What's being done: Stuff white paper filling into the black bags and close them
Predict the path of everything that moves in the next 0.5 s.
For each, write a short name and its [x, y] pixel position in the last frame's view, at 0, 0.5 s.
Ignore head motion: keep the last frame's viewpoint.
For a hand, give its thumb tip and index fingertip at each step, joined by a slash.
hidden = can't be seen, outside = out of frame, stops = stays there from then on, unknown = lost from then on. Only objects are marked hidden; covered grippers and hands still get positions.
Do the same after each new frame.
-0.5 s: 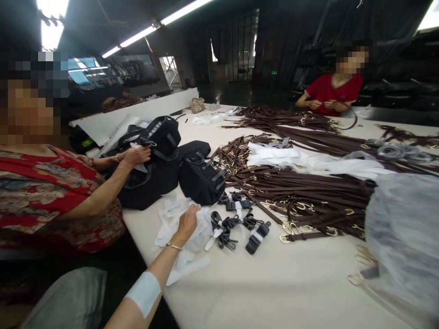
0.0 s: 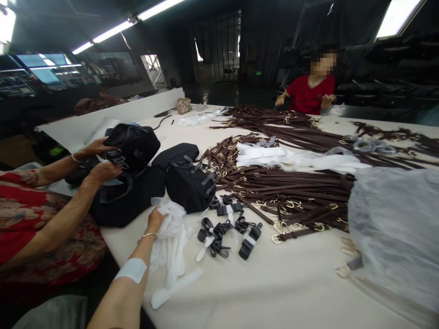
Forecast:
small crumpled translucent wrap: [206, 244] [231, 249]

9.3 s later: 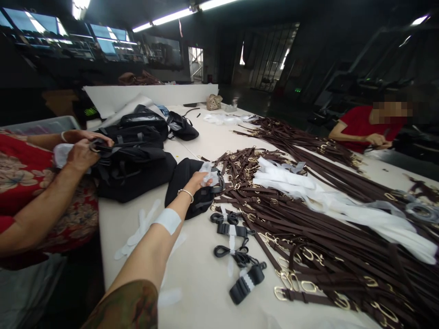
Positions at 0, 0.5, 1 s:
white paper strips: [209, 175] [207, 187] [204, 192]
left hand: [214, 179]/[212, 178] [207, 184]/[208, 170] outside

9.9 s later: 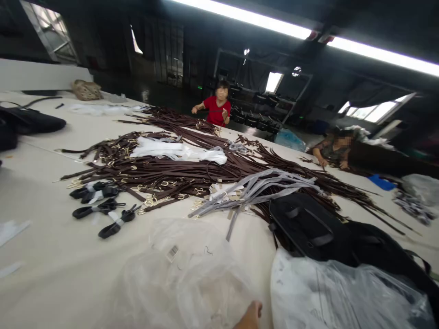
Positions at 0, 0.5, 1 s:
large crumpled whitish plastic bag: [343, 294] [248, 209] [202, 167]

